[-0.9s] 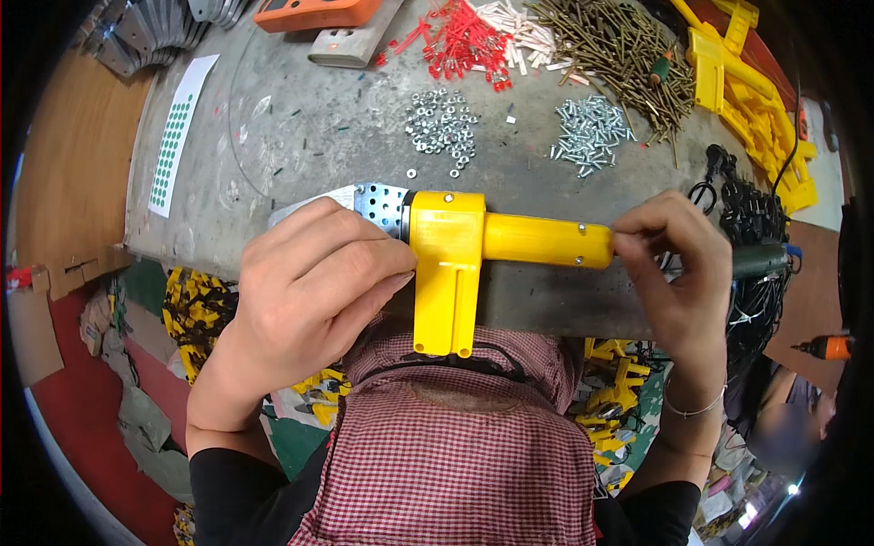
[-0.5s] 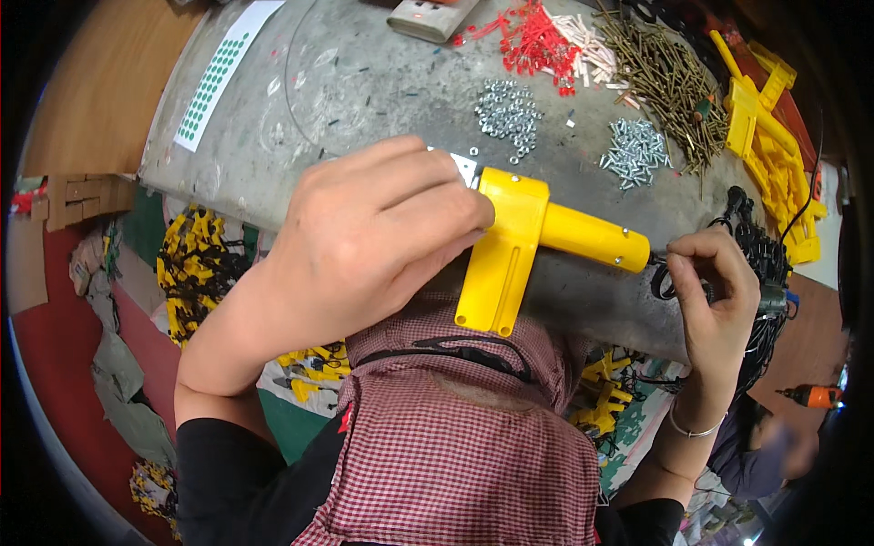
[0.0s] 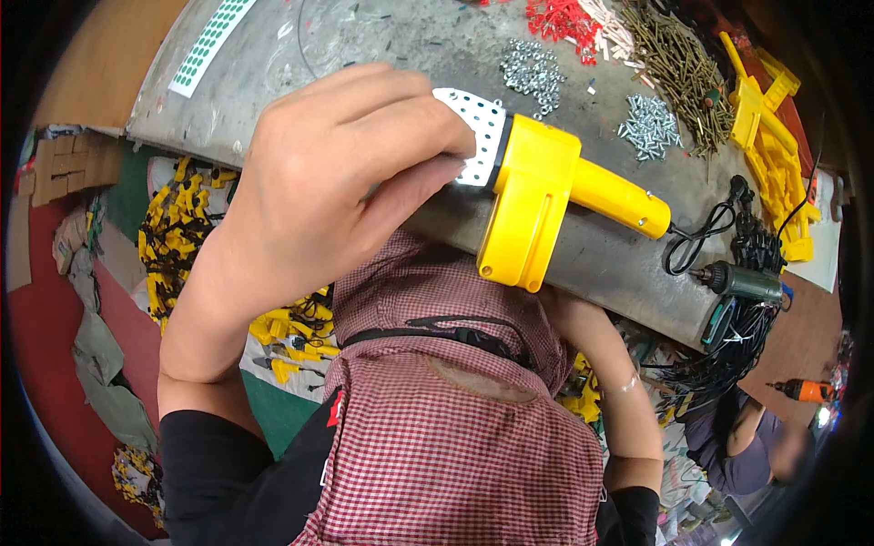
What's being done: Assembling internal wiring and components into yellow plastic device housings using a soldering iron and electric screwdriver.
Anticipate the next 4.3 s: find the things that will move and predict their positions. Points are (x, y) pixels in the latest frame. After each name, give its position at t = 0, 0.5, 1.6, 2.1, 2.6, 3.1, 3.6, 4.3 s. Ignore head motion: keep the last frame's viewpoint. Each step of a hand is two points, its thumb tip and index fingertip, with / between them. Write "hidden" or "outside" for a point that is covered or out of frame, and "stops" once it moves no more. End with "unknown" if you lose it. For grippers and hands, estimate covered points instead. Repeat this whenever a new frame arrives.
yellow device with metal plate and black cord: (535, 177) (535, 177) (535, 177) (535, 177) (535, 177) (545, 189) (552, 190) (526, 182)
long brass screw: hidden hidden hidden (697, 169) (586, 228) hidden hidden hidden
dark green electric screwdriver: (744, 284) (744, 284) (744, 284) (744, 284) (744, 284) (744, 284) (744, 284) (767, 295)
left hand: (429, 161)/(449, 141) (408, 155)/(422, 138) (592, 73)/(596, 63) (618, 72)/(622, 62) (578, 94)/(599, 87) (559, 208)/(600, 187) (562, 195)/(589, 177) (576, 237)/(608, 200)
right hand: (530, 286)/(525, 262) (521, 255)/(519, 232) (675, 118)/(685, 109) (710, 166)/(715, 158) (588, 247)/(618, 226) (534, 233)/(555, 223) (732, 297)/(751, 300) (773, 288)/(788, 267)

